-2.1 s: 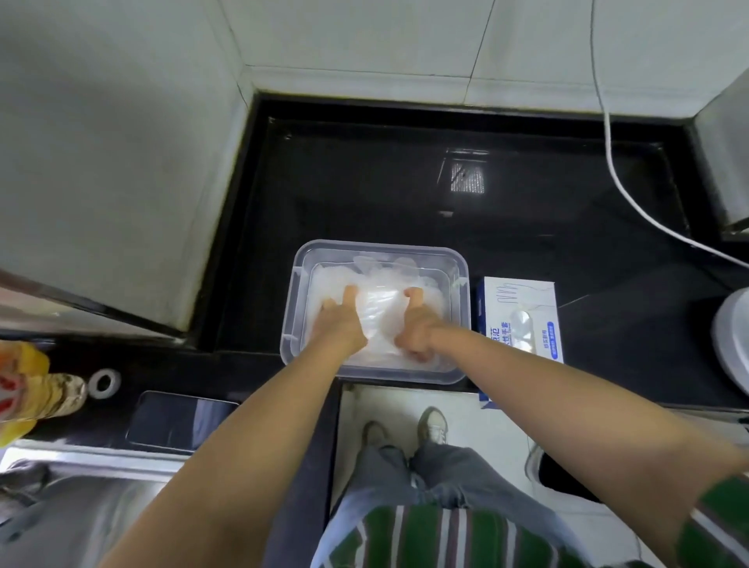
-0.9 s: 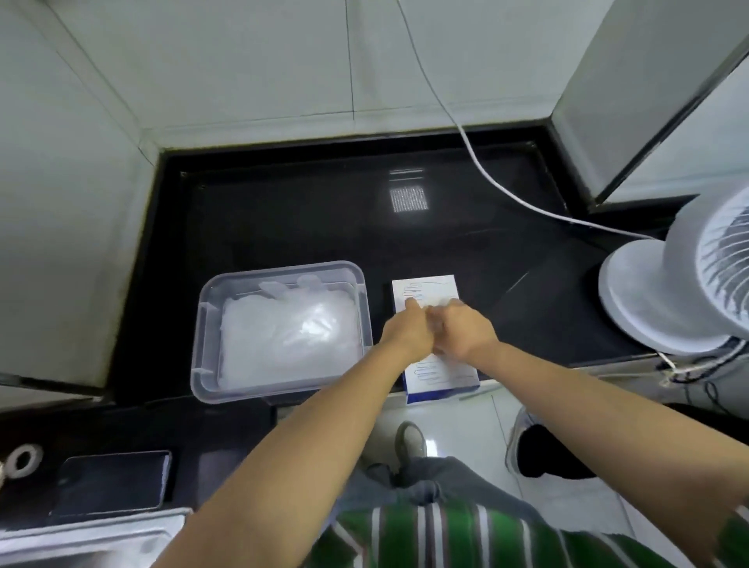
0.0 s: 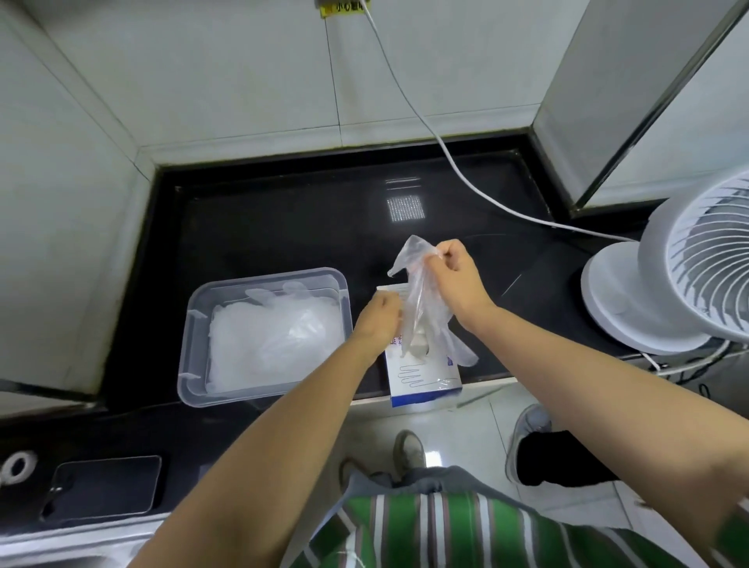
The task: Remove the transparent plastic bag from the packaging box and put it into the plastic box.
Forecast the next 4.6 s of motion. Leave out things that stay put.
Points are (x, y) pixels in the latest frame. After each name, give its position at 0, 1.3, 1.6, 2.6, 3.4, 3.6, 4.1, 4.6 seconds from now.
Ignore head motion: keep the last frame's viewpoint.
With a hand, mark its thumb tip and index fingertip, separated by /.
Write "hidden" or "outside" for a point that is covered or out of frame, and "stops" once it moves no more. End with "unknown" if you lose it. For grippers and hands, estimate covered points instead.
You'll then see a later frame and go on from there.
transparent plastic glove: (426, 299) (263, 331) (256, 324) (271, 327) (276, 323) (286, 334) (281, 333) (272, 334)
left hand: (399, 302)/(406, 307) (263, 309)/(271, 314) (242, 307)/(265, 299) (256, 315)/(262, 293) (293, 330)/(294, 322) (281, 365)/(265, 320) (270, 344)/(266, 333) (371, 291)/(378, 297)
right hand: (430, 258)/(432, 260) (301, 310)/(301, 307) (265, 289)/(264, 292) (313, 270)/(301, 255) (314, 360)/(308, 357) (320, 358)/(311, 313) (298, 341)/(302, 315) (402, 310)/(405, 317)

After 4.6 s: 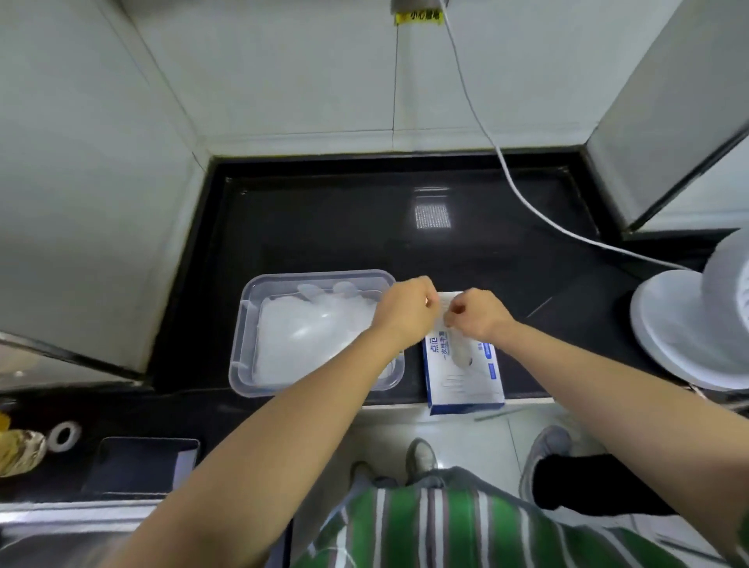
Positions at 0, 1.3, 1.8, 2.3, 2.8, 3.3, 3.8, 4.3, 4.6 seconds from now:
transparent plastic glove: hidden (476, 273) (449, 272) (368, 290) (298, 313) (287, 323) (307, 330) (318, 327) (290, 328)
left hand: (424, 297)/(430, 304) (444, 352)/(437, 332) (433, 270)/(428, 277) (339, 279)/(351, 284) (279, 269)/(289, 282) (254, 280)/(265, 292) (263, 301)/(257, 288) (301, 313)/(292, 299) (345, 302)/(350, 302)
right hand: (448, 318)/(449, 326) (467, 258)/(462, 255) (432, 279)/(437, 252) (398, 249)/(420, 239) (330, 267)/(328, 273) (334, 293)/(334, 274) (380, 277)/(370, 257) (341, 357)/(331, 335) (358, 362)/(349, 363)

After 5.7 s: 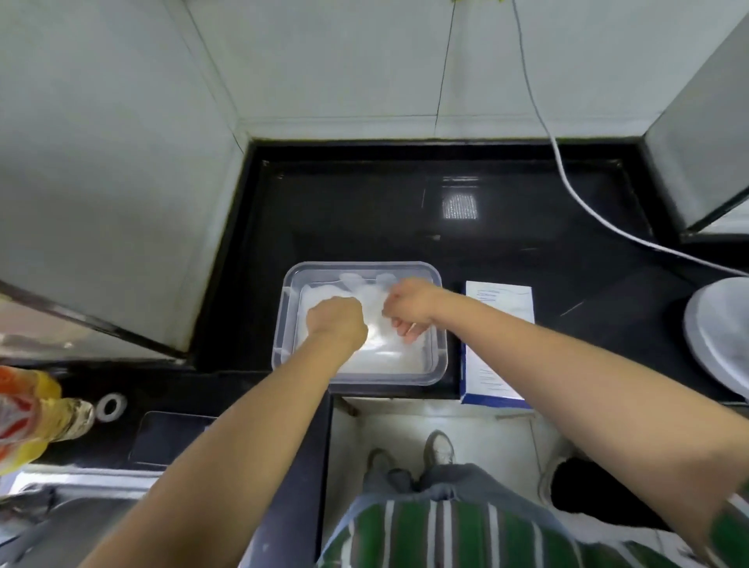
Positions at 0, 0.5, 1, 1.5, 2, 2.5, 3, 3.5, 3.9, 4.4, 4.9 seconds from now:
transparent plastic glove: hidden hidden (511, 330) (544, 300) (513, 286) (423, 286) (367, 303) (366, 317) (352, 319) (366, 325) (376, 323)
left hand: (355, 315)/(349, 320) (492, 330)/(488, 304) (478, 360)/(470, 322) (484, 279)/(492, 295) (474, 257)/(485, 264) (381, 251)/(392, 253) (328, 282)/(328, 283) (355, 305)/(347, 289) (379, 310)/(380, 311) (360, 352)/(339, 311) (349, 302)/(347, 302)
right hand: (385, 311)/(388, 316) (503, 334)/(502, 333) (504, 325)/(503, 329) (558, 266)/(558, 270) (532, 249)/(530, 264) (429, 249)/(412, 263) (407, 272)/(409, 268) (384, 323)/(380, 312) (391, 346)/(383, 342) (398, 344)/(394, 304) (382, 303)/(385, 308)

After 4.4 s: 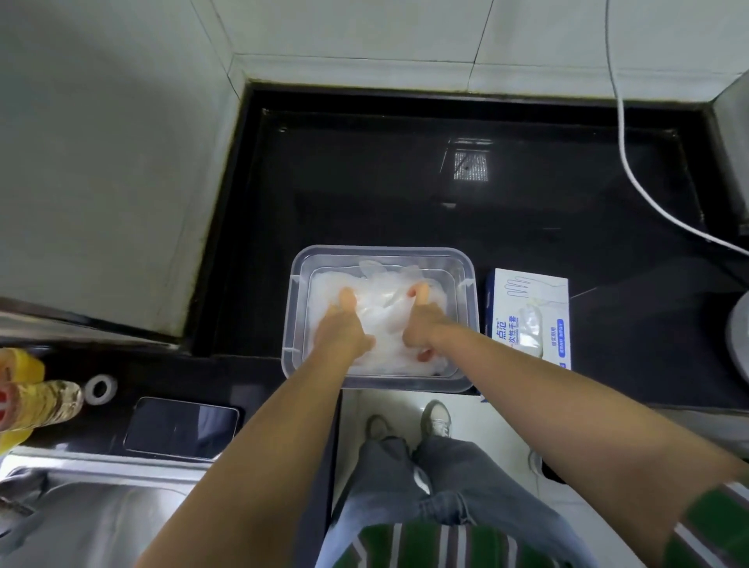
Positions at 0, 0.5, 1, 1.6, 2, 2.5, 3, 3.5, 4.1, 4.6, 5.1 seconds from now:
transparent plastic glove: (383, 316) (400, 325) (400, 325) (400, 325) (400, 325) (400, 325) hidden hidden hidden hidden hidden
transparent plastic glove: hidden hidden hidden (553, 321) (586, 290) (547, 266) (453, 282) (394, 285) (378, 312) (377, 309) (383, 313)
left hand: (371, 340)/(349, 294) (365, 290)/(361, 289) (534, 318)/(530, 299) (506, 350)/(495, 315) (527, 304)/(520, 301) (515, 249)/(518, 253) (432, 268)/(406, 288) (342, 241)/(341, 248) (346, 286)/(337, 263) (386, 315)/(381, 302) (359, 322)/(352, 291)
right hand: (414, 334)/(410, 288) (402, 294)/(404, 299) (540, 321)/(537, 321) (544, 298)/(543, 302) (615, 241)/(614, 245) (588, 230)/(563, 248) (481, 242)/(476, 255) (434, 244)/(443, 258) (397, 324)/(386, 295) (403, 356)/(392, 319) (397, 349)/(396, 287)

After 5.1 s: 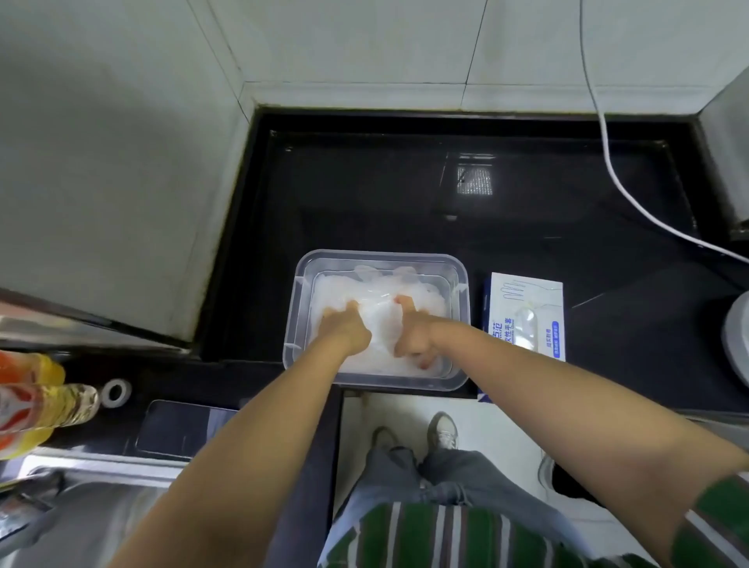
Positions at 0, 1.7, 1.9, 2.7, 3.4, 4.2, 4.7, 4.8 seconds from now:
transparent plastic glove: hidden (571, 311) (608, 309) (550, 283) (379, 312) (348, 319) (381, 319) (381, 319)
left hand: (359, 328)/(353, 298) (501, 339)/(491, 316) (504, 337)/(496, 325) (456, 227)/(468, 233) (334, 271)/(326, 264) (399, 293)/(406, 282) (370, 348)/(361, 294) (369, 351)/(361, 295)
right hand: (396, 353)/(395, 294) (536, 291)/(543, 295) (575, 254)/(571, 254) (552, 212)/(539, 238) (419, 270)/(423, 258) (412, 332)/(408, 338) (412, 366)/(388, 297) (414, 366)/(388, 297)

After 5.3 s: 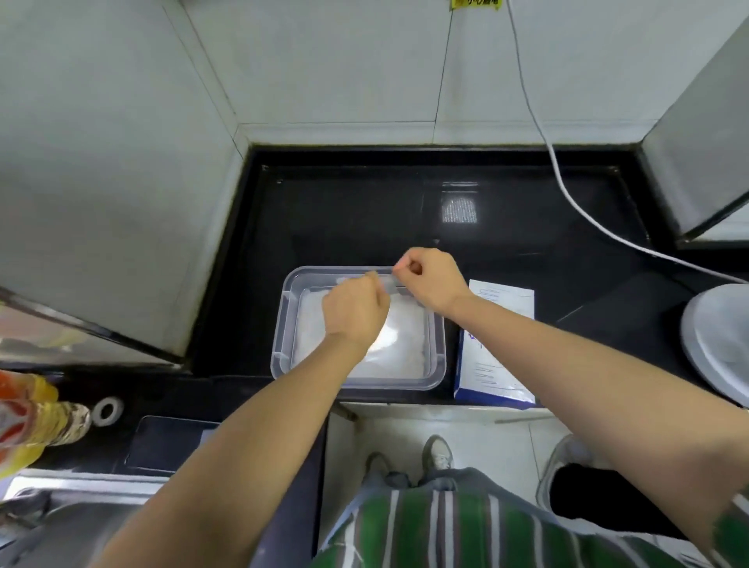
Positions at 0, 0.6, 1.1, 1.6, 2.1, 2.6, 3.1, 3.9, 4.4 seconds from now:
transparent plastic glove: hidden hidden (507, 302) (495, 287) (459, 282) (376, 292) (357, 311) (361, 319) (372, 315)
left hand: (374, 284)/(373, 294) (494, 337)/(489, 328) (485, 341)/(476, 329) (453, 229)/(480, 269) (454, 270)/(461, 267) (350, 274)/(361, 279) (340, 307)/(341, 309) (344, 310)/(346, 314) (369, 320)/(360, 311)
right hand: (401, 269)/(396, 276) (499, 338)/(494, 328) (522, 280)/(522, 283) (512, 282)/(526, 283) (500, 248)/(476, 262) (402, 286)/(399, 288) (395, 292)/(401, 288) (374, 349)/(365, 327) (398, 357)/(377, 348)

